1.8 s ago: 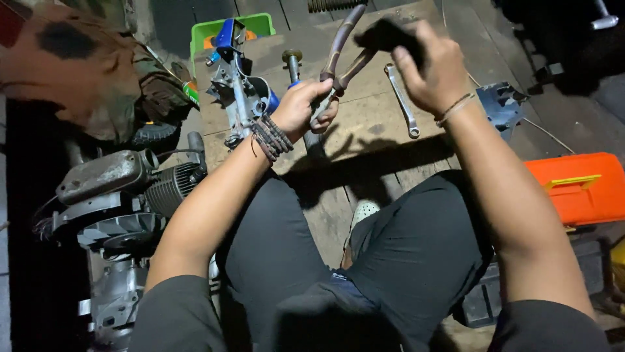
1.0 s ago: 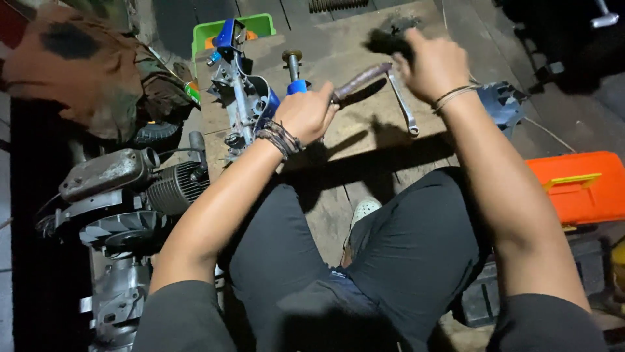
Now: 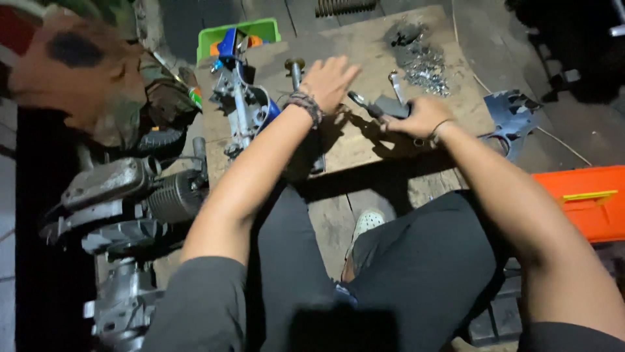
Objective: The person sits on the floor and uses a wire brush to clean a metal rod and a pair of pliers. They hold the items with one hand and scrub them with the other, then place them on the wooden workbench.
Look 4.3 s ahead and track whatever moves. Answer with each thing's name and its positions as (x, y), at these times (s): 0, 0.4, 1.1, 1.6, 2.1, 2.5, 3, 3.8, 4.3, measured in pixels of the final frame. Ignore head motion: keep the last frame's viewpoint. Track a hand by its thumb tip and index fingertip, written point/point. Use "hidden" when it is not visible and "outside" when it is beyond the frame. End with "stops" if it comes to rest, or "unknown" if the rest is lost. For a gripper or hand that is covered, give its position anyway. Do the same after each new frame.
brown-handled pliers: (371, 109) (367, 87) (383, 54) (371, 28) outside (323, 124) stops
black brush: (394, 108) (386, 108) (390, 106) (365, 99) (367, 100) (378, 78) (335, 60) (356, 57) (360, 56)
flat metal file: hidden (318, 97) (328, 115) (340, 132) (333, 118) (326, 106) (305, 60) (302, 98) (289, 83)
left hand: (344, 81)/(352, 70) (333, 133)/(324, 122) (336, 136)/(335, 141) (343, 156)/(342, 160) (343, 145)/(337, 144) (310, 117)/(305, 121) (292, 85)/(296, 86) (290, 117)/(293, 115) (282, 103)/(281, 111)
right hand: (385, 126)/(410, 120) (378, 125)/(411, 114) (381, 112)/(413, 116) (357, 104)/(380, 112) (366, 105)/(382, 111) (374, 91)/(388, 103) (354, 78)/(355, 62) (366, 73)/(371, 67) (368, 73)/(375, 69)

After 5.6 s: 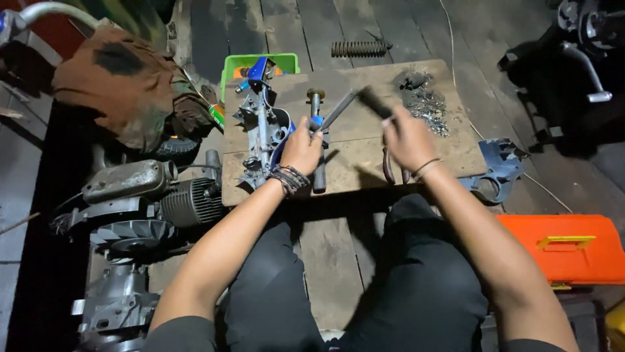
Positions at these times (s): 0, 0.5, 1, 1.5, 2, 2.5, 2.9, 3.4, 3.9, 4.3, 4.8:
black brush: (377, 105) (352, 112) (346, 123) (368, 97) (391, 83) (377, 86) (412, 79) (401, 76) (358, 105) (354, 107) (374, 95)
flat metal file: (334, 113) (330, 111) (335, 115) (329, 113) (330, 112) (329, 111) (335, 112) (351, 127) (330, 117) (323, 117) (322, 112)
left hand: (319, 134)/(315, 129) (313, 133)/(313, 129) (320, 138)/(321, 131) (314, 136)/(314, 128) (314, 133)/(314, 126) (313, 132)/(314, 124) (314, 135)/(315, 122) (334, 151)/(333, 141) (322, 141)/(321, 144) (316, 139)/(315, 137) (313, 137)/(312, 132)
right hand: (387, 125)/(389, 120) (367, 130)/(368, 124) (359, 139)/(366, 135) (379, 120)/(387, 112) (398, 104)/(402, 96) (387, 109)/(389, 98) (401, 95)/(408, 106) (377, 104)/(389, 110) (371, 118)/(380, 123) (372, 131)/(371, 124) (381, 117)/(386, 115)

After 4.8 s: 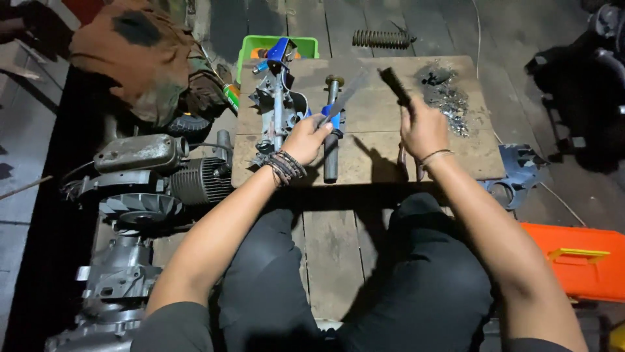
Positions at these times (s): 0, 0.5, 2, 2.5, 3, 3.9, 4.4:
black brush: (396, 87) (405, 85) (421, 74) (398, 88) (360, 110) (380, 87) (362, 94)
flat metal file: (342, 100) (347, 102) (360, 102) (350, 100) (344, 98) (336, 95) (345, 71)
left hand: (331, 125)/(329, 120) (333, 127)/(334, 128) (335, 125)/(333, 121) (332, 121)/(331, 122) (325, 120)/(322, 118) (325, 117)/(319, 114) (340, 104)/(337, 102)
right hand: (402, 111)/(407, 109) (407, 107)/(409, 101) (423, 97)/(427, 105) (404, 111)/(408, 110) (377, 126)/(382, 128) (387, 109)/(394, 113) (336, 126)/(350, 119)

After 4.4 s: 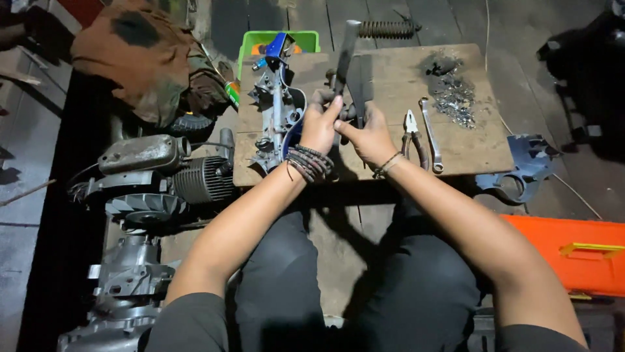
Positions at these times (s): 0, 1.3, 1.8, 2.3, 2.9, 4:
black brush: (359, 90) (378, 87) (408, 71) (373, 102) (408, 81) (401, 97)
flat metal file: (344, 66) (329, 104) (336, 103) (345, 110) (348, 114) (397, 142)
left hand: (339, 100)/(336, 99) (331, 122)/(321, 121) (332, 122)/(322, 125) (332, 127)/(327, 152) (333, 125)/(327, 153) (378, 148)/(372, 146)
right hand: (334, 122)/(348, 115) (392, 118)/(396, 113) (408, 93)/(410, 99) (384, 118)/(387, 116) (411, 99)/(412, 99) (398, 124)/(406, 117)

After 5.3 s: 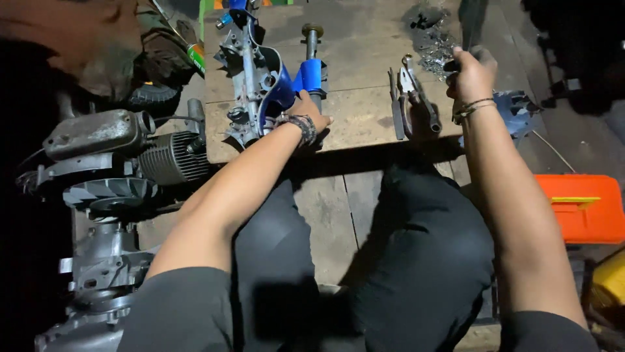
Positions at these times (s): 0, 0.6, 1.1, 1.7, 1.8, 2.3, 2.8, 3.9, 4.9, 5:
black brush: (472, 29) (395, 32) (392, 34) (377, 40) (380, 35) (386, 28) (380, 49) (377, 40) (382, 50) (409, 34)
handlebar tube with blue housing and grip: (310, 75) (308, 70) (339, 51) (342, 43) (346, 47) (346, 58) (349, 71) (349, 52) (349, 66) (350, 66)
left hand: (329, 118)/(300, 94) (321, 102)/(313, 106) (324, 93)/(312, 78) (308, 92)/(297, 64) (308, 93)/(298, 68) (308, 98)/(300, 72) (307, 106)/(301, 82) (308, 99)/(297, 71) (317, 105)/(313, 94) (317, 105)/(317, 93)
right hand: (461, 49)/(460, 54) (403, 51)/(408, 39) (407, 55)/(411, 45) (393, 57)/(393, 37) (405, 57)/(400, 41) (409, 49)/(403, 36) (406, 65)/(396, 50) (399, 67)/(391, 48) (409, 62)/(404, 49) (424, 56)/(426, 43)

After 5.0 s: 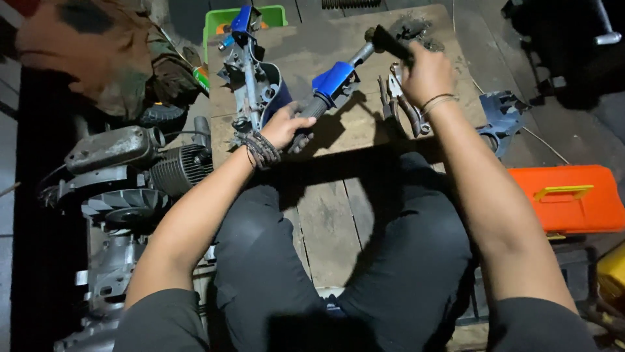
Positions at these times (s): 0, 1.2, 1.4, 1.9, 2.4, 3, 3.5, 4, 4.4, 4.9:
black brush: (394, 46) (377, 48) (385, 52) (346, 84) (355, 91) (372, 66) (394, 45) (380, 45) (368, 56) (336, 83)
handlebar tube with blue housing and grip: (335, 82) (334, 78) (325, 76) (321, 77) (322, 89) (323, 74) (322, 75) (316, 70) (302, 68) (309, 68)
left hand: (309, 120)/(310, 109) (299, 113)/(309, 110) (294, 112)/(302, 113) (296, 113)/(293, 107) (299, 119)/(291, 112) (290, 114)/(294, 105) (288, 113)/(296, 108) (289, 111)/(292, 104) (292, 109)/(282, 102) (291, 103)/(300, 115)
right hand: (410, 66)/(411, 54) (397, 65)/(394, 58) (404, 66)/(407, 65) (365, 75)/(362, 67) (384, 82)/(393, 84) (389, 77)/(387, 68) (415, 59)/(417, 50) (401, 63)/(400, 58) (377, 75)/(383, 74) (358, 86)/(363, 86)

